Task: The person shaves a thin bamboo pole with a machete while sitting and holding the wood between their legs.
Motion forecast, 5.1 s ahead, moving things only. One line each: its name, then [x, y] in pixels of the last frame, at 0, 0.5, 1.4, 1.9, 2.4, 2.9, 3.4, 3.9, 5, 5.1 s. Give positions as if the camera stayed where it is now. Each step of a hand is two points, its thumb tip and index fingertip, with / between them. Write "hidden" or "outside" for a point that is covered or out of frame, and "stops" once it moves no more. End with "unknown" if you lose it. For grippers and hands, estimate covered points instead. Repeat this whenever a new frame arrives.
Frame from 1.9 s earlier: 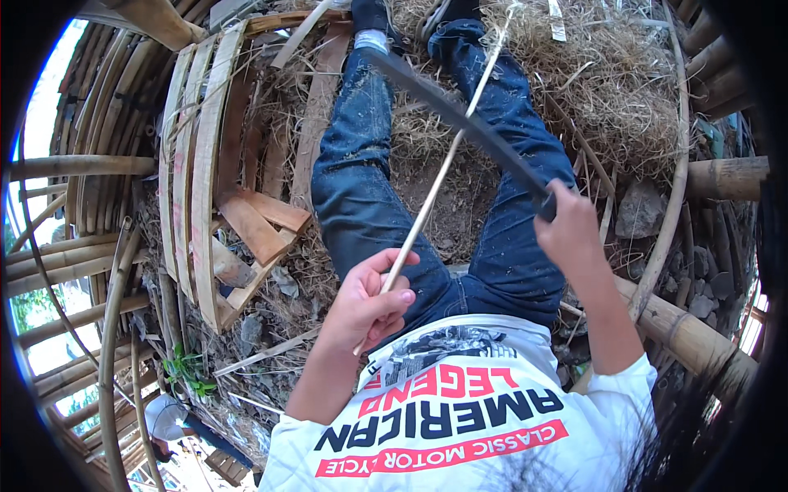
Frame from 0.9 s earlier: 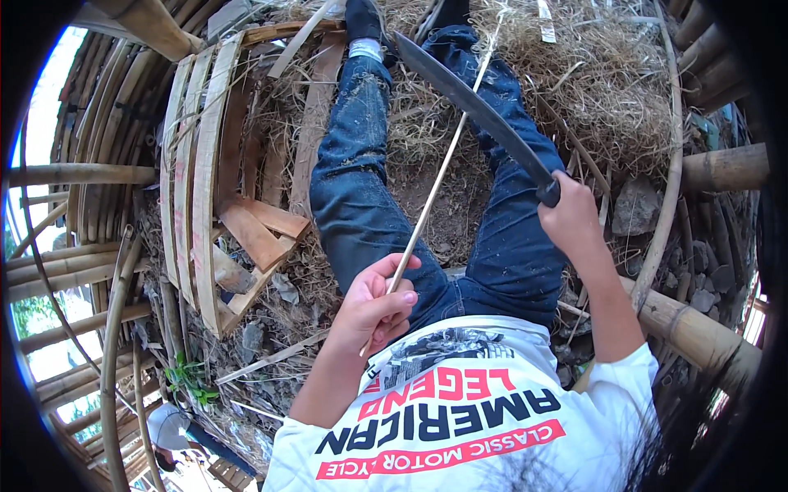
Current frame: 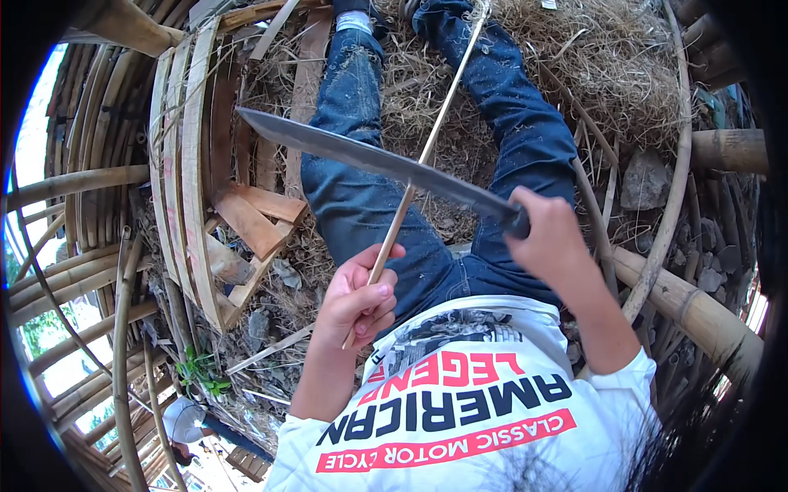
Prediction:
dark-bladed machete: [392, 165] [385, 181] [470, 98] [459, 105] [446, 96] [433, 114] [401, 134] [374, 169] [379, 213] [402, 169]
thin pale bamboo strip: [419, 170] [421, 173] [443, 160] [448, 153] [423, 160] [427, 154] [429, 154] [433, 157] [446, 160] [444, 158]
left hand: [387, 280]/[399, 243] [394, 285]/[409, 245] [424, 300]/[411, 252] [428, 303]/[416, 249] [395, 292]/[400, 245] [395, 291]/[395, 248] [406, 294]/[401, 246] [410, 296]/[405, 251] [401, 345]/[395, 303] [397, 345]/[388, 304]
right hand: [511, 221]/[515, 207] [508, 239]/[510, 220] [548, 180]/[555, 165] [548, 193]/[554, 175] [537, 185]/[540, 174] [538, 173]/[539, 160] [517, 172]/[521, 161] [505, 198]/[509, 187] [508, 220]/[507, 204] [521, 194]/[524, 178]

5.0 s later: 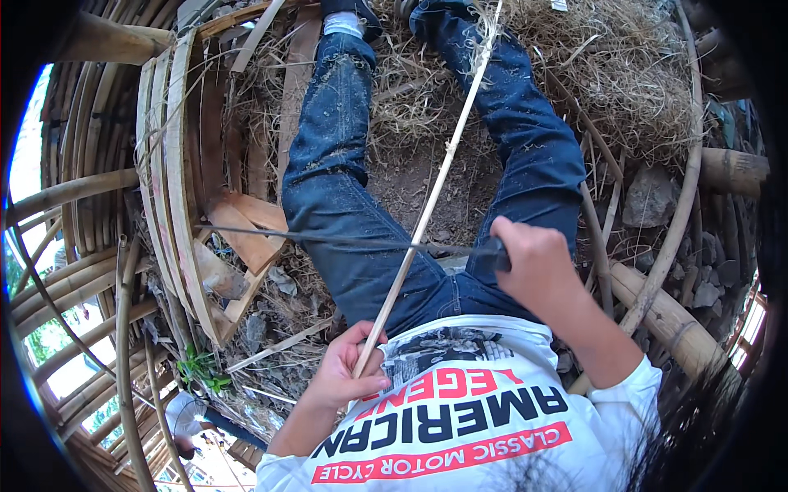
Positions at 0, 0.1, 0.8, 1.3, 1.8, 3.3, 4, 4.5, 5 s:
dark-bladed machete: [367, 242] [392, 194] [369, 242] [350, 260] [391, 261] [435, 166] [416, 193] [423, 166] [449, 161]
thin pale bamboo strip: [438, 187] [436, 184] [426, 198] [425, 201] [432, 198] [442, 184] [429, 198] [415, 204] [426, 211]
left hand: [388, 378]/[383, 334] [385, 376]/[376, 335] [374, 366]/[365, 328] [377, 369]/[364, 329] [390, 356]/[375, 321] [400, 308]/[382, 311] [388, 326]/[374, 327] [374, 338]/[369, 323] [381, 343]/[371, 337]
right hand: [502, 250]/[502, 235] [517, 222]/[521, 207] [497, 239]/[499, 224] [467, 280]/[472, 260] [451, 317]/[478, 293] [497, 263]/[514, 249] [491, 259]/[512, 242] [499, 252]/[518, 232] [501, 250]/[522, 236]

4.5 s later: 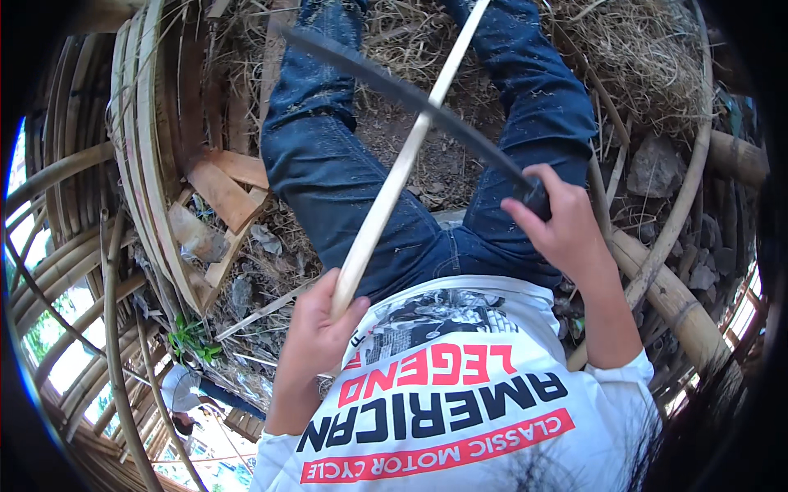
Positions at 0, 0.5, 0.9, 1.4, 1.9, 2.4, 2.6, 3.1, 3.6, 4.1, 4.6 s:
dark-bladed machete: [421, 105] [450, 101] [424, 106] [433, 114] [444, 111] [446, 114] [366, 195] [388, 188] [405, 137] [417, 120] [395, 127]
thin pale bamboo strip: [411, 148] [423, 155] [424, 154] [431, 160] [437, 164] [438, 164] [436, 167] [427, 163] [429, 163] [430, 161] [420, 162]
left hand: [364, 298]/[358, 281] [372, 304]/[361, 297] [376, 308]/[369, 294] [382, 313]/[376, 300] [387, 319]/[380, 303] [385, 317]/[382, 300] [384, 327]/[378, 317] [369, 326]/[357, 316] [371, 328]/[366, 314] [370, 333]/[358, 319] [366, 337]/[355, 322]
right hand: [506, 204]/[527, 183] [508, 202]/[531, 189] [502, 213]/[524, 196] [499, 221]/[519, 201] [505, 215]/[526, 199] [503, 229]/[524, 213] [478, 272]/[497, 244] [482, 257]/[504, 234] [496, 233]/[516, 216] [495, 222]/[515, 206] [474, 233]/[496, 214]

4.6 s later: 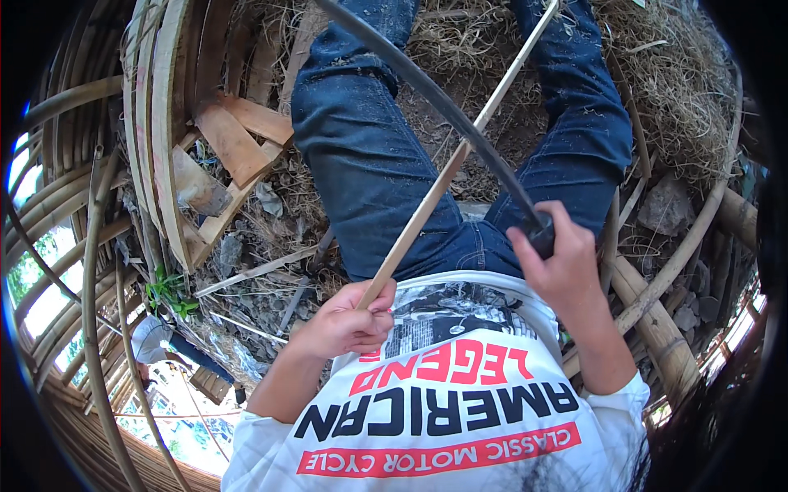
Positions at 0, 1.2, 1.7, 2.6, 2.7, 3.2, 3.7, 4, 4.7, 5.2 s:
dark-bladed machete: [446, 106] [387, 191] [394, 165] [411, 141] [477, 94] [474, 97] [414, 127] [505, 80] [389, 184] [418, 148]
thin pale bamboo strip: [465, 148] [480, 152] [474, 150] [465, 154] [472, 155] [475, 154] [474, 156] [478, 151] [461, 169] [451, 164]
left hand: [379, 324]/[368, 307] [391, 320]/[385, 311] [393, 329]/[378, 313] [387, 328]/[369, 313] [395, 327]/[376, 311] [393, 330]/[380, 314] [394, 332]/[376, 316] [393, 337]/[375, 320] [386, 340]/[373, 324] [385, 329]/[373, 313]
right hand: [509, 231]/[533, 216] [495, 269]/[520, 246] [501, 247]/[528, 232] [505, 236]/[532, 219] [525, 207]/[551, 200] [520, 210]/[548, 202] [499, 235]/[532, 220] [539, 181]/[564, 178] [483, 258]/[521, 240] [504, 238]/[541, 232]

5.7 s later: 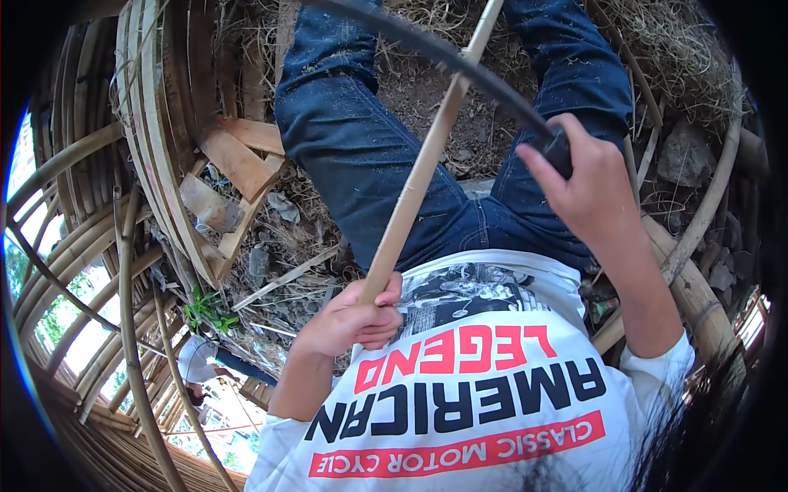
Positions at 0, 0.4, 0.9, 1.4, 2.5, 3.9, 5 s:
dark-bladed machete: [449, 58] [445, 56] [416, 42] [390, 94] [409, 76] [429, 62] [446, 77]
thin pale bamboo strip: [435, 143] [434, 138] [441, 134] [445, 139] [452, 142] [457, 142] [477, 119]
left hand: [396, 313]/[381, 303] [387, 313]/[374, 302] [396, 319]/[378, 311] [384, 319]/[380, 314] [388, 313]/[377, 308] [384, 314]/[377, 309] [399, 279]/[395, 292]
right hand: [519, 153]/[555, 145] [514, 148]/[546, 138] [510, 146]/[543, 138] [503, 169]/[536, 153] [525, 139]/[554, 128] [534, 123]/[561, 121] [537, 176]/[555, 171]

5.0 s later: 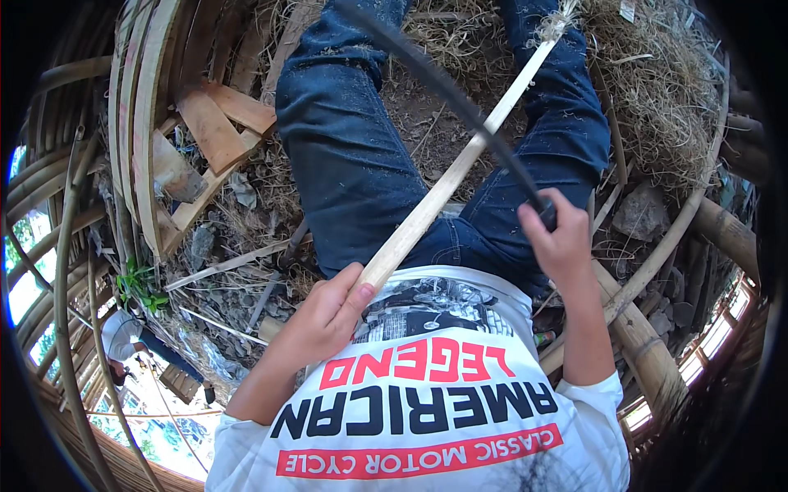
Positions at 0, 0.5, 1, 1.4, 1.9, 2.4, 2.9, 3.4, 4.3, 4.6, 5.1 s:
dark-bladed machete: [456, 98] [411, 182] [397, 184] [396, 181] [439, 156] [449, 109] [492, 89] [476, 94] [365, 166] [362, 174] [356, 160]
thin pale bamboo strip: [478, 144] [463, 152] [452, 159] [458, 156] [455, 162] [450, 159] [443, 157] [438, 156] [443, 149] [449, 156] [443, 152]
left hand: [372, 282]/[363, 294] [353, 274]/[350, 293] [370, 278]/[360, 286] [378, 285]/[367, 285] [378, 290]/[368, 289] [369, 292]/[360, 294] [356, 298]/[345, 298] [354, 295]/[342, 295] [356, 287]/[345, 283] [362, 286]/[353, 282] [360, 279]/[354, 275]
right hand: [517, 206]/[531, 205] [477, 253]/[503, 241] [489, 253]/[499, 241] [492, 255]/[500, 239] [520, 228]/[526, 215] [526, 202]/[533, 190] [544, 187]/[549, 178] [526, 201]/[536, 190] [490, 259]/[499, 244] [477, 254]/[505, 238] [465, 277]/[476, 237]

